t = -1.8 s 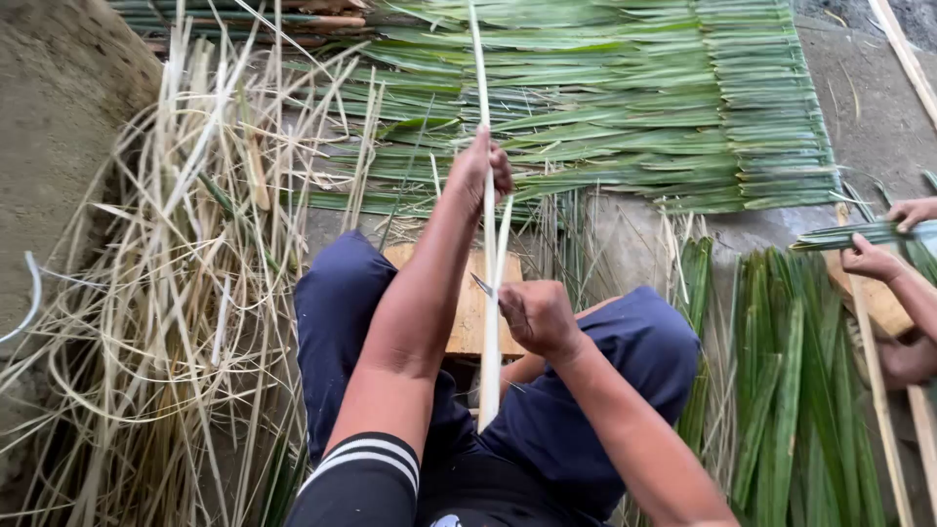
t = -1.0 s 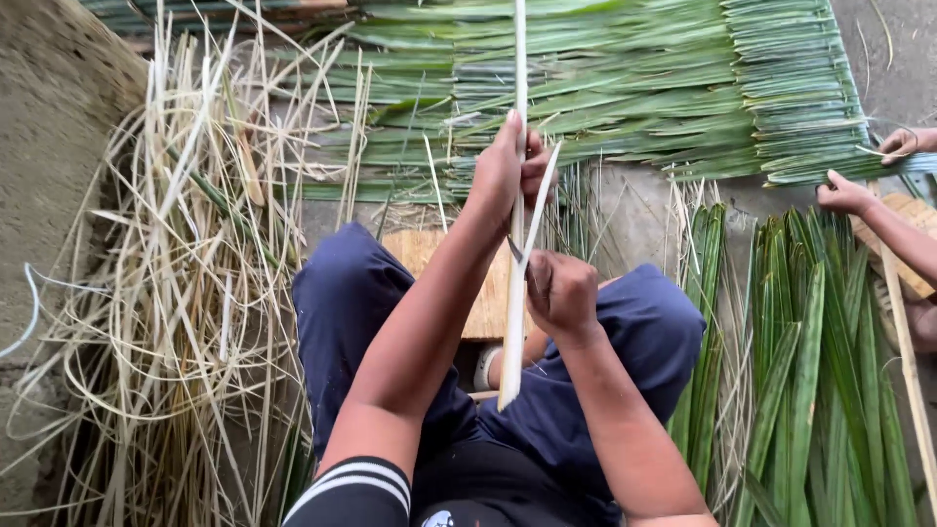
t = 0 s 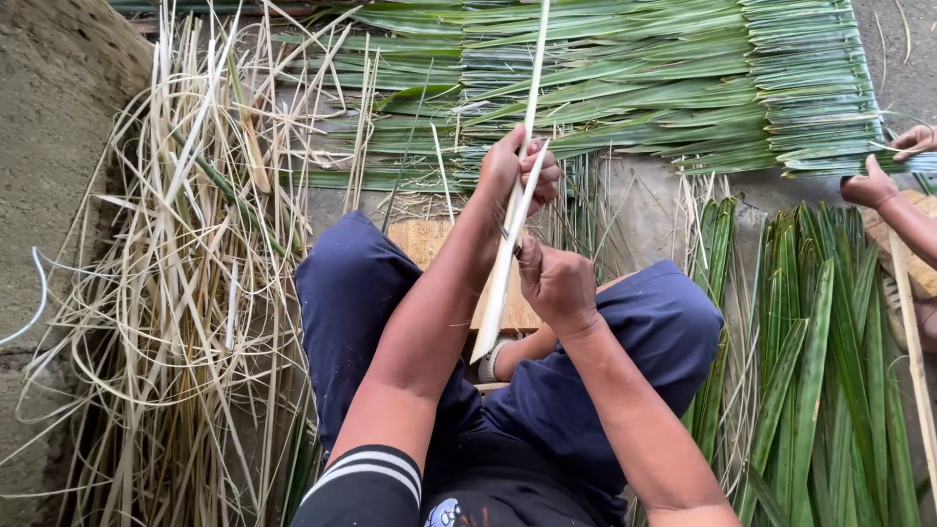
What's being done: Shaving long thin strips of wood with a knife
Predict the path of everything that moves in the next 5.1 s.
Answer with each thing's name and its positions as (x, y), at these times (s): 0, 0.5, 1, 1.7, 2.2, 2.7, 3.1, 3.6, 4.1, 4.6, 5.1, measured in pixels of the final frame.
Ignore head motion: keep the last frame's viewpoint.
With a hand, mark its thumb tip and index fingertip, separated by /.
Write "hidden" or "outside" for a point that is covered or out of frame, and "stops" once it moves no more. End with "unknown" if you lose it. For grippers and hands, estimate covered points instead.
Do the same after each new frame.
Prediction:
knife with wooden handle: (514, 244) (512, 283) (496, 382) (512, 350) (523, 328) (525, 330) (534, 304) (554, 317) (554, 323) (551, 321) (535, 306)
long green-backed wood strip: (526, 151) (533, 151) (519, 151) (505, 184) (481, 152) (481, 152) (481, 152) (487, 128) (506, 123) (473, 157) (475, 153)
short pointed pale wood sliver: (508, 246) (516, 249) (496, 289) (516, 326) (535, 284) (143, 185) (192, 285) stops
left hand: (524, 125)/(535, 147) (529, 133)/(538, 154) (520, 130)/(526, 152) (516, 218)/(514, 234) (543, 246)/(580, 271) (151, 159)/(179, 171) (308, 268)/(311, 270) (481, 297)/(470, 294) (501, 307)/(483, 302) (483, 279)/(499, 270) (470, 300)/(470, 296)
right hand: (529, 241)/(538, 278) (527, 285)/(540, 315) (505, 368)/(522, 393) (508, 385)/(542, 410) (533, 314)/(543, 368) (503, 334)/(516, 334) (529, 294)/(514, 284) (553, 301)/(539, 299) (549, 305)/(534, 304) (552, 300)/(534, 293) (520, 287)/(499, 262)

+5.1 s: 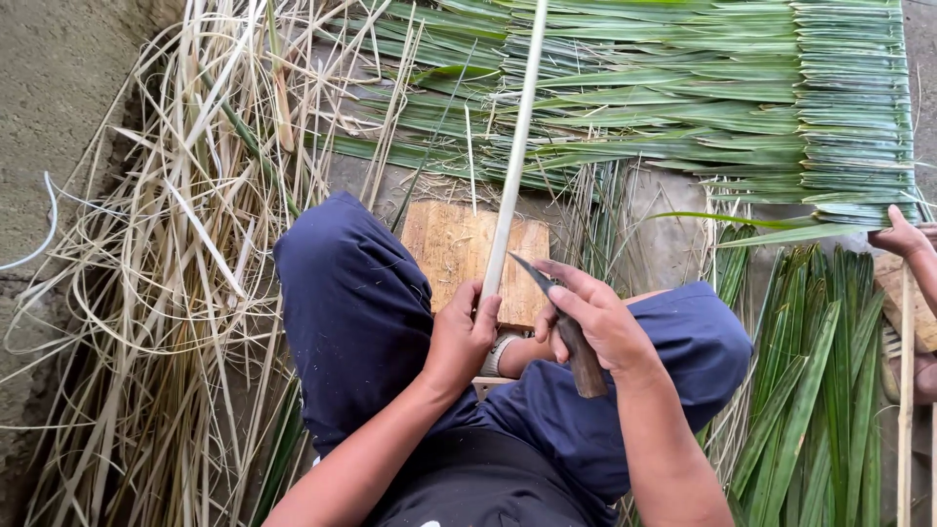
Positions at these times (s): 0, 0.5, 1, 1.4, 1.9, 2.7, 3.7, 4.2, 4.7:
knife with wooden handle: (565, 315) (550, 305) (556, 256) (615, 183) (515, 303) (553, 199) (526, 197) (523, 208) (507, 255)
long green-backed wood strip: (520, 146) (583, 161) (559, 156) (551, 185) (528, 172) (505, 194) (486, 216) (482, 226) (466, 238)
long thin pale wood shaving: hidden hidden (518, 237) (508, 232) (491, 230) (447, 255) (418, 327) (416, 349) (407, 360)
left hand: (495, 298)/(493, 294) (496, 338)/(491, 329) (456, 353)/(454, 346) (390, 451)/(396, 437) (404, 392)/(410, 390) (341, 489)/(353, 472) (452, 318)/(426, 252) (464, 262)/(471, 265) (457, 255)/(466, 273)
right hand: (553, 293)/(534, 265) (531, 283)/(513, 276) (534, 224)/(509, 223) (604, 160)/(600, 158) (483, 277)/(489, 279) (529, 170)/(520, 171) (519, 167)/(524, 172) (516, 180)/(516, 184) (484, 231)/(479, 232)

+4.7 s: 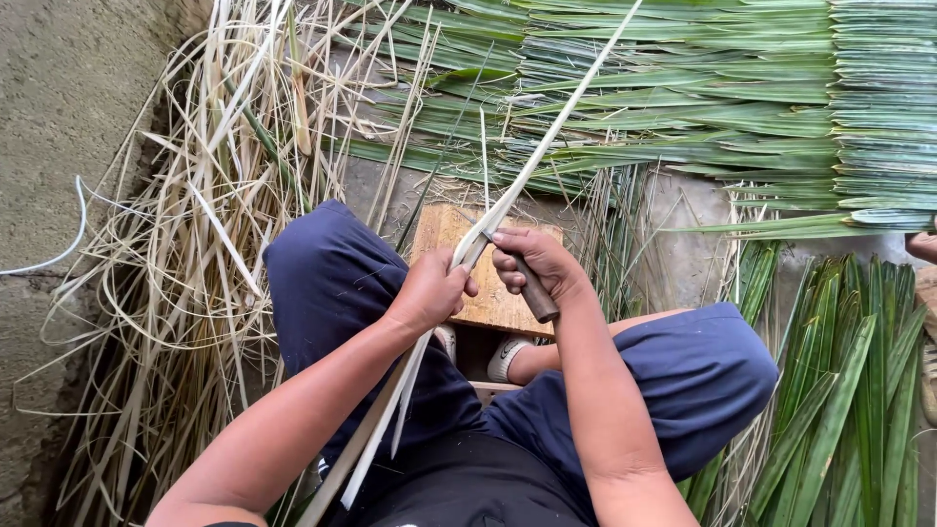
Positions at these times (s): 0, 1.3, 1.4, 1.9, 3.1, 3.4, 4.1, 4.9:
knife with wooden handle: (515, 263) (637, 163) (639, 165) (533, 256) (536, 171) (439, 250) (473, 284) (732, 53)
long green-backed wood strip: (476, 246) (492, 251) (494, 256) (491, 231) (429, 236) (418, 237) (460, 233) (535, 209)
long thin pale wood shaving: (413, 366) (454, 278) (457, 283) (470, 238) (319, 382) (280, 420) (439, 263) (514, 233)
left hand: (465, 264)/(474, 281) (376, 438)/(371, 426) (392, 419)/(387, 393) (430, 306)/(436, 310) unknown
right hand: (494, 240)/(488, 240) (629, 133)/(633, 124) (633, 133)/(616, 110) (511, 227)/(500, 220) (524, 129)/(516, 140) (423, 218)/(408, 216) (456, 253)/(439, 252) outside

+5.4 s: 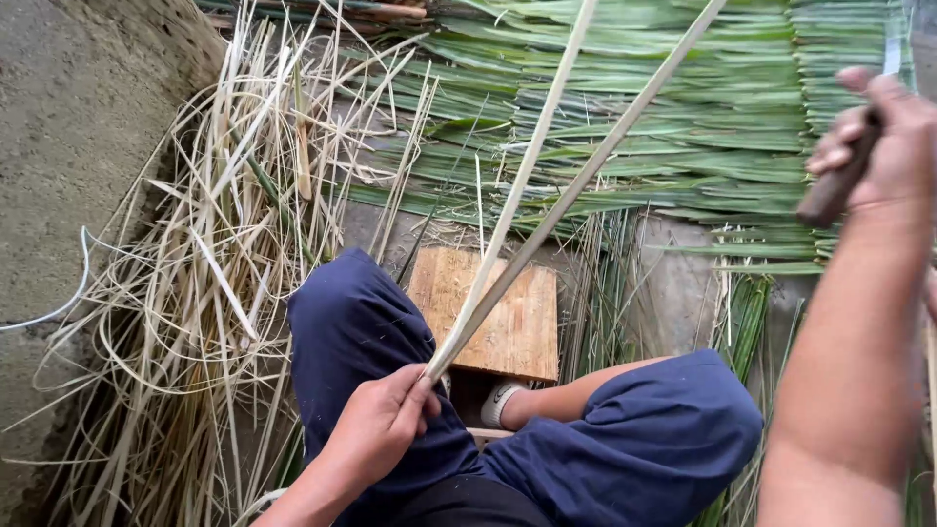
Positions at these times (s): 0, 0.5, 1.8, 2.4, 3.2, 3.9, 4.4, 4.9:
knife with wooden handle: (870, 129) (600, 264) (542, 173) (652, 226) (541, 257) (534, 234) (542, 232) (623, 260)
long green-backed wood strip: (534, 246) (522, 275) (481, 307) (517, 282) (506, 281) (521, 228) (541, 201) (498, 248)
long thin pale wood shaving: (509, 212) (474, 313) (287, 202) (287, 202) (287, 202) (276, 147) (180, 194) (180, 194)
left hand: (430, 381)/(436, 407) (462, 354)/(469, 331) (172, 338)/(153, 312) (444, 299)/(451, 272) (365, 241)/(382, 220) (289, 175)/(302, 188) (436, 226)/(447, 199) (492, 256)/(502, 240)
right hand: (869, 78)/(845, 77) (561, 277)/(561, 213) (496, 178)/(498, 146) (623, 197)/(623, 184) (540, 244)/(512, 222) (525, 225)/(509, 211) (513, 217)/(505, 200) (668, 212)/(589, 213)

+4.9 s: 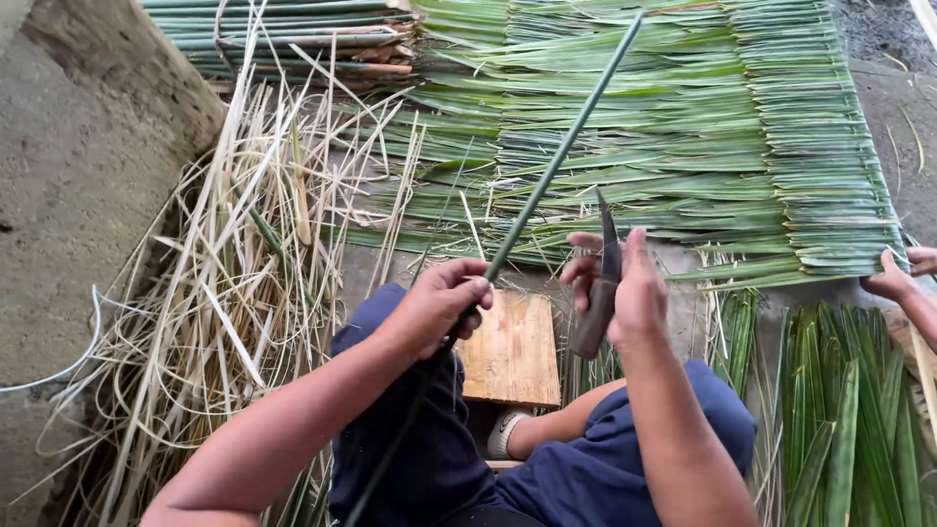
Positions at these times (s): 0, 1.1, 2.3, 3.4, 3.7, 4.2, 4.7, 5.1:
knife with wooden handle: (606, 278) (565, 310) (517, 362) (545, 348) (526, 268) (488, 256) stops
long green-backed wood strip: (490, 275) (439, 383) (451, 352) (422, 388) (428, 406) (423, 407) (425, 417) (429, 422)
left hand: (486, 283)/(494, 268) (406, 480)/(412, 464) (510, 410)/(502, 373) (442, 333)/(462, 333) (447, 354)/(459, 358) (433, 377)/(450, 386) (437, 385)/(454, 396) (438, 393)/(454, 401)
right hand: (641, 231)/(571, 237) (593, 268)/(542, 262) (624, 308)/(652, 287) (548, 314)/(532, 333) (493, 275)/(506, 281) (462, 276)/(467, 278) stops

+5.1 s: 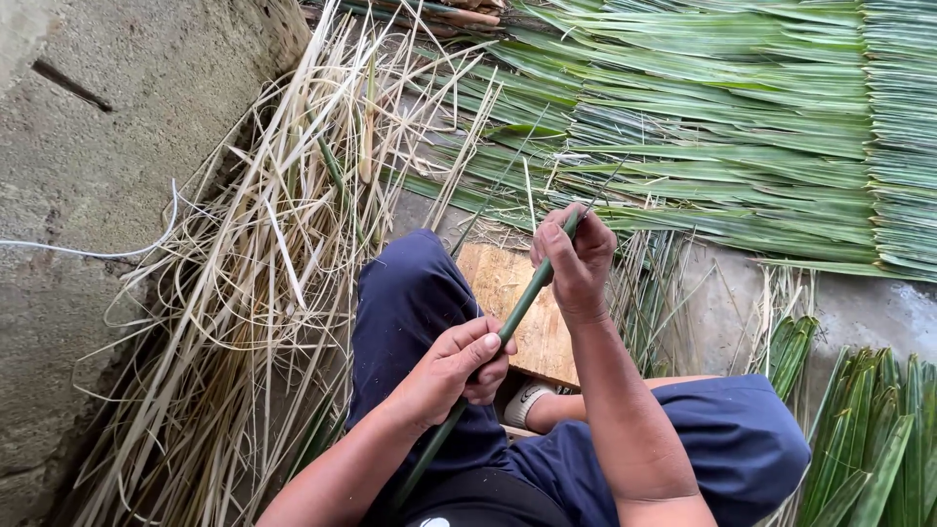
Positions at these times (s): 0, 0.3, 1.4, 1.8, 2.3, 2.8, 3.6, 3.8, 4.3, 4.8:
knife with wooden handle: (581, 215) (580, 220) (576, 230) (547, 246) (598, 194) (569, 213) (619, 173) (620, 124) (676, 104) (646, 84)
long green-backed wood strip: (483, 363) (484, 367) (476, 374) (473, 363) (490, 334) (497, 315) (535, 267) (546, 228) (609, 180) (608, 133)
left hand: (496, 338)/(510, 349) (498, 341)/(511, 353) (509, 327)/(517, 340) (509, 300)/(518, 311) (481, 349)/(496, 362) (488, 319)/(501, 340) (466, 349)/(483, 375) (463, 328)/(474, 355) (528, 257)/(534, 289) (539, 197)/(544, 229)
right hand: (549, 221)/(550, 236) (549, 226)/(554, 242) (567, 239)/(540, 258) (506, 265)/(519, 270) (600, 182)/(561, 221) (540, 218)/(535, 234) (622, 166)/(581, 199) (606, 142)/(602, 181) (663, 118)/(639, 162) (624, 98)/(610, 128)

